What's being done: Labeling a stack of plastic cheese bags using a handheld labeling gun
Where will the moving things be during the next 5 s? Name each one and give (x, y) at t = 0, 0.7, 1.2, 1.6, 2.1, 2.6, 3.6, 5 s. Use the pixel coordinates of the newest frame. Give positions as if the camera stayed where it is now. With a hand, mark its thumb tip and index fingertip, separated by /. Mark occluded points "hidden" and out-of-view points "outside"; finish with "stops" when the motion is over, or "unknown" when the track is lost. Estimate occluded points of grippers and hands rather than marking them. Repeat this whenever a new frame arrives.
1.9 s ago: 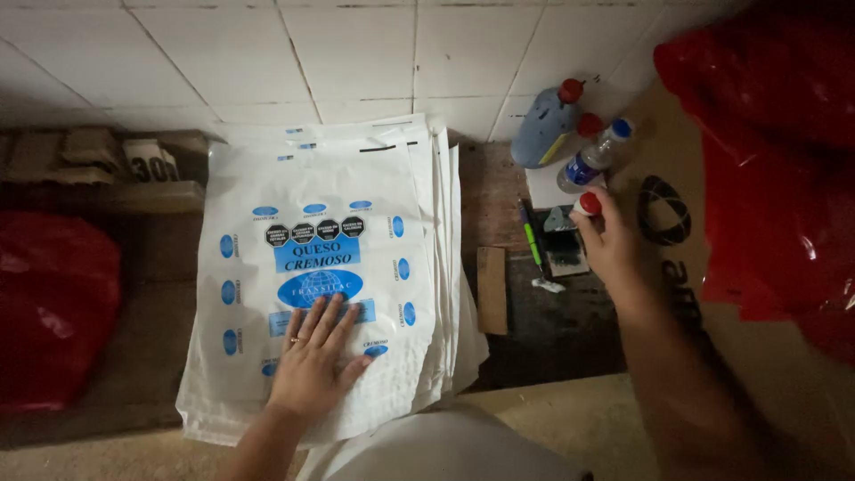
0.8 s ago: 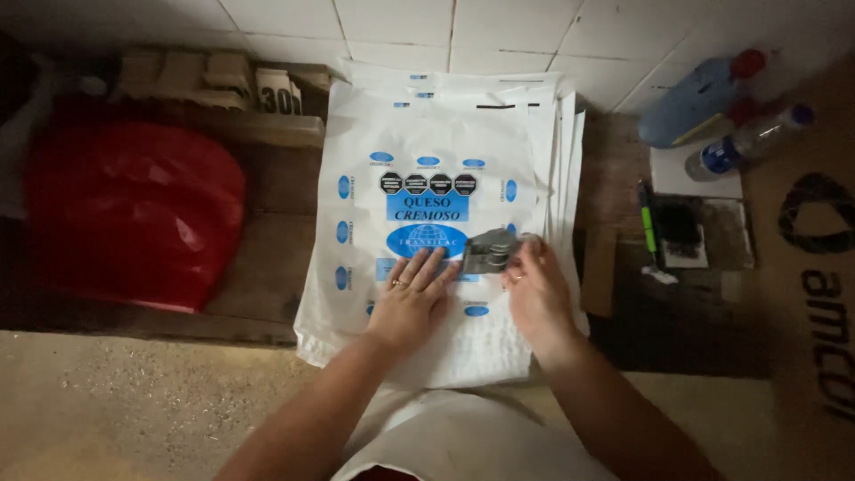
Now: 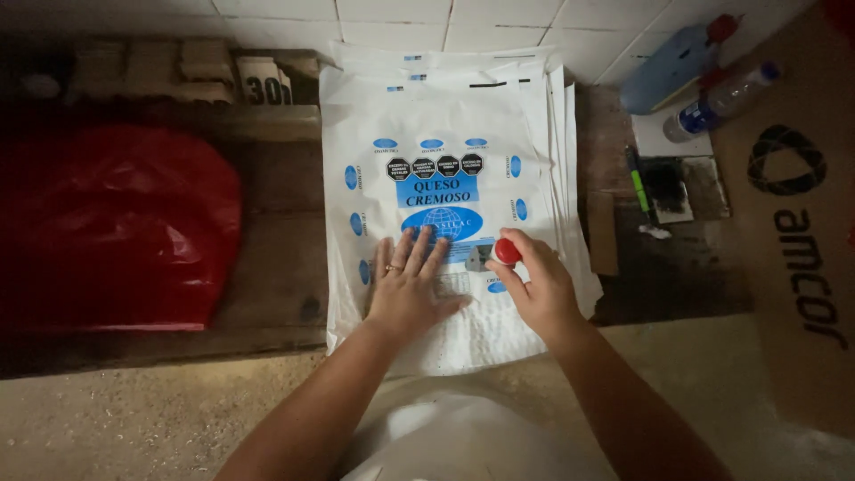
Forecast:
red-capped date stamp: (494, 254) (551, 238) (600, 262) (529, 271) (535, 244) (582, 273) (523, 275) (508, 258)
left hand: (468, 307)/(445, 241) (461, 329)/(448, 266) (433, 310)/(432, 301) (399, 278)/(400, 274) (442, 309)/(453, 292) (451, 310)/(474, 290) (446, 279)/(443, 274) (436, 315)/(458, 293)
right hand: (490, 263)/(504, 229) (560, 244)/(589, 216) (624, 266)/(649, 246) (523, 280)/(551, 251) (532, 256)/(560, 224) (594, 277)/(623, 252) (512, 286)/(536, 257) (502, 265)/(520, 232)

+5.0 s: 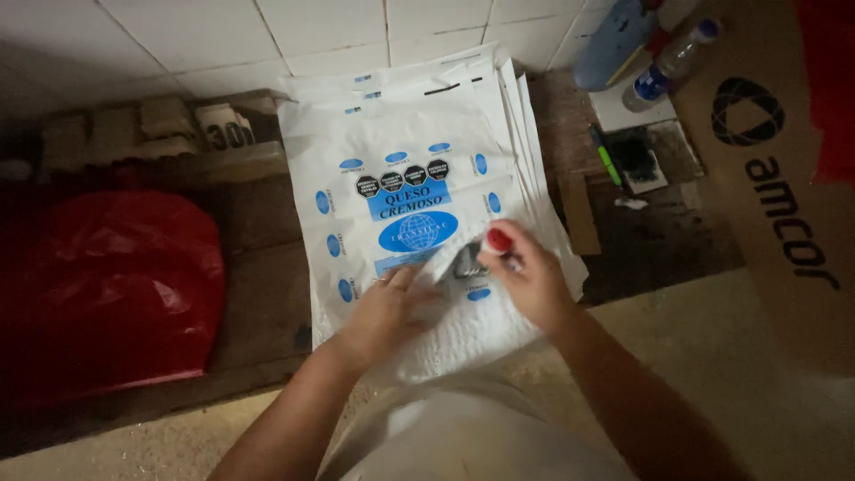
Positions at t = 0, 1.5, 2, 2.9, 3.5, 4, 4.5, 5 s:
red-capped date stamp: (482, 253) (537, 253) (469, 292) (563, 273) (484, 304) (520, 266) (563, 278) (536, 304)
left hand: (423, 319)/(441, 295) (428, 315)/(422, 307) (410, 288)/(413, 283) (428, 322)/(430, 311) (411, 292)/(415, 285) (407, 289)/(415, 279) (424, 351)/(433, 316) (411, 298)/(409, 290)
right hand: (478, 260)/(490, 226) (546, 254)/(566, 224) (460, 298)/(471, 271) (583, 262)/(593, 239) (478, 317)/(494, 286) (529, 265)/(546, 240) (581, 274)/(594, 253) (542, 317)/(566, 280)

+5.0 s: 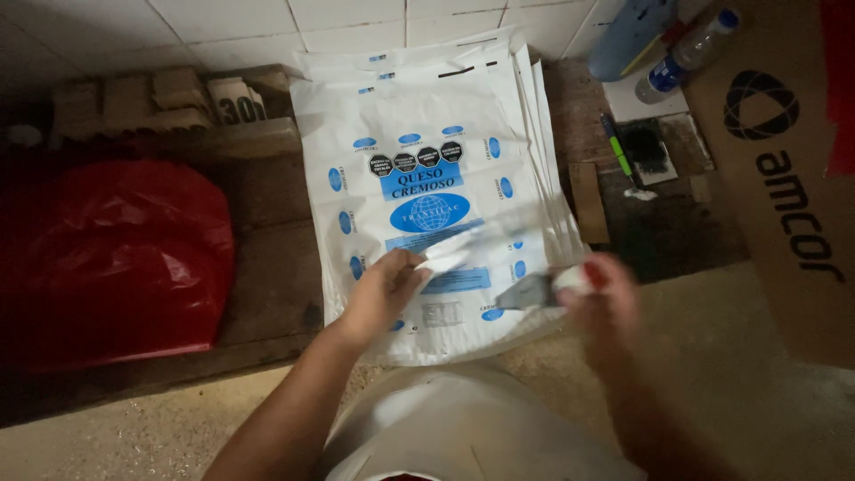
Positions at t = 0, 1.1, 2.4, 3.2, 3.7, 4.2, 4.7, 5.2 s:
red-capped date stamp: (550, 286) (662, 192) (694, 117) (586, 289) (529, 258) (490, 252) (540, 238) (512, 277)
left hand: (424, 279)/(423, 271) (419, 271)/(411, 264) (438, 344)/(435, 291) (425, 277)/(422, 274) (417, 289)/(420, 271) (401, 259)/(392, 253) (404, 268)/(412, 248) (422, 274)/(422, 246)
right hand: (557, 298)/(581, 262) (679, 197)/(705, 166) (711, 110)/(734, 85) (571, 248)/(568, 248) (557, 238)/(535, 217) (484, 264)/(499, 230) (559, 230)/(571, 209) (535, 249)/(514, 241)

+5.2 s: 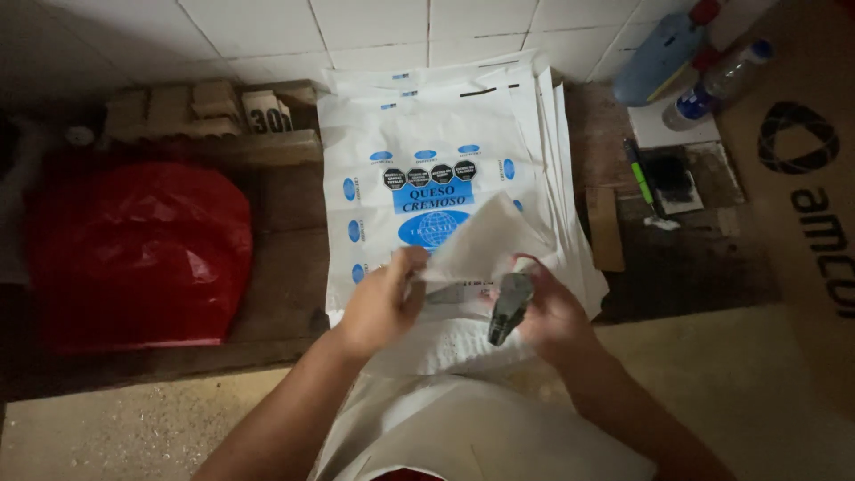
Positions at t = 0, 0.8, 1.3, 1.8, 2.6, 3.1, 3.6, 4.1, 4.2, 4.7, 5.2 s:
red-capped date stamp: (512, 301) (539, 306) (670, 287) (665, 317) (687, 305) (683, 301) (672, 300) (673, 302) (674, 299) (698, 300) (694, 305)
white printed cheese bag: (433, 211) (441, 162) (436, 195) (439, 211) stops
left hand: (419, 290)/(420, 262) (416, 148)/(427, 130) (440, 235)/(451, 219) (423, 319)/(437, 307) (424, 318)/(438, 308) (427, 320)/(438, 309) (426, 320)/(439, 308) (435, 327)/(440, 307) (441, 330)/(439, 308) (422, 315)/(439, 308) (431, 314)/(439, 304)
right hand: (538, 273)/(517, 264) (551, 281)/(535, 269) (661, 284)/(655, 274) (678, 293)/(646, 281) (703, 278)/(672, 265) (699, 266)/(672, 255) (686, 268)/(663, 259) (686, 268)/(662, 257) (692, 265)/(665, 254) (700, 262)/(688, 257) (710, 269)/(685, 257)

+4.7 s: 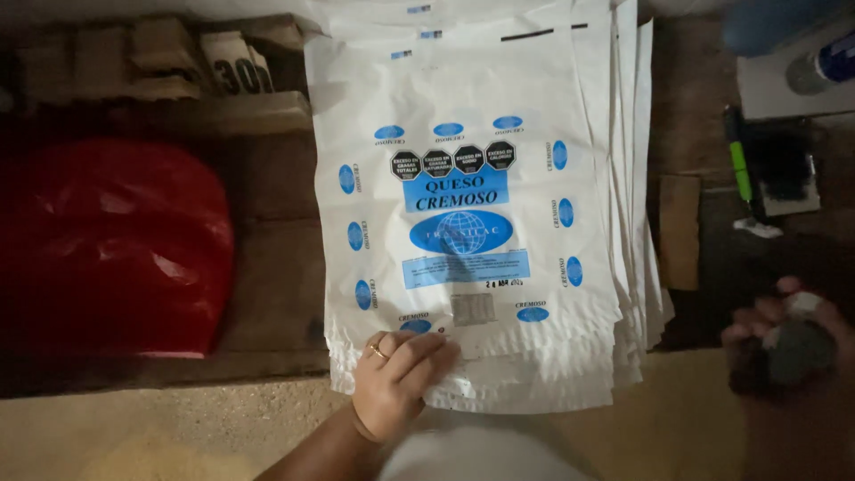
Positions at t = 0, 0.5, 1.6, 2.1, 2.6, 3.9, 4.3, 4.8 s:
red-capped date stamp: (791, 347) (783, 352) (754, 352) (543, 335) (581, 326) (733, 384) (534, 332) (617, 307)
white printed cheese bag: hidden hidden hidden hidden hidden (464, 232) (464, 154) (431, 156)
left hand: (432, 359)/(453, 348) (443, 358)/(453, 345) (445, 366)/(453, 347) (442, 363)/(451, 345) (443, 364)/(451, 348) (435, 281)/(439, 286) (408, 190)/(413, 151) (407, 320)/(409, 314)
right hand: (807, 299)/(788, 288) (819, 310)/(783, 288) (782, 311)/(758, 285) (520, 336)/(521, 298) (561, 305)/(557, 272) (735, 388)/(774, 335) (520, 347)/(546, 316) (617, 324)/(666, 276)

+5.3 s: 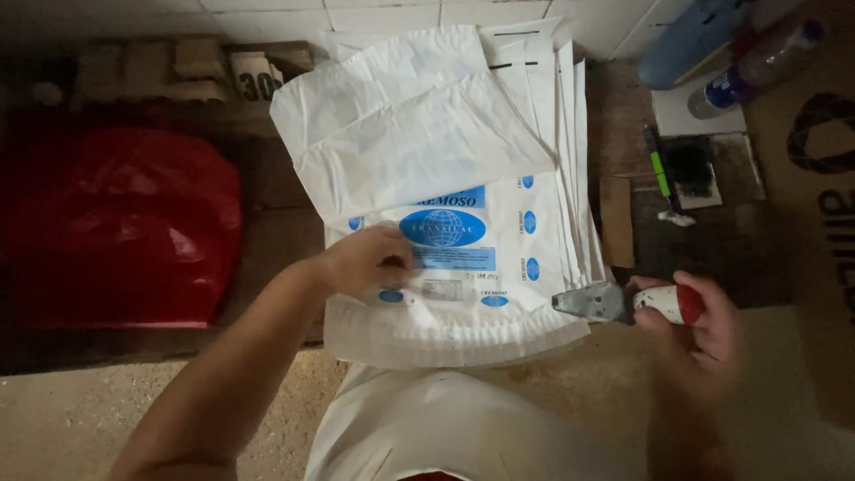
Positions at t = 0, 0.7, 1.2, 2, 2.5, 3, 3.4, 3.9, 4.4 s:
red-capped date stamp: (628, 303) (599, 298) (496, 246) (728, 138) (721, 137) (514, 258) (498, 264) (654, 276) (571, 302)
white printed cheese bag: (442, 235) (444, 225) (426, 128) stops
white printed cheese bag: hidden (449, 300) (449, 300) (441, 232) (429, 173) stops
white printed cheese bag: hidden hidden hidden (534, 240) (534, 240) (534, 240) (534, 240) (453, 268) (463, 271)
left hand: (410, 278)/(410, 275) (415, 246)/(417, 252) (417, 291)/(437, 257) (366, 259)/(373, 250) (399, 265)/(412, 242) (393, 332)/(409, 301) (380, 322)/(388, 307) (381, 307)/(362, 299) (373, 294)/(377, 291)
right hand: (639, 310)/(674, 278) (606, 308)/(631, 275) (488, 252)/(503, 220) (736, 140)/(761, 109) (726, 137)/(752, 108) (506, 271)/(522, 235) (497, 275)/(511, 246) (666, 286)/(712, 255) (579, 316)/(606, 282)

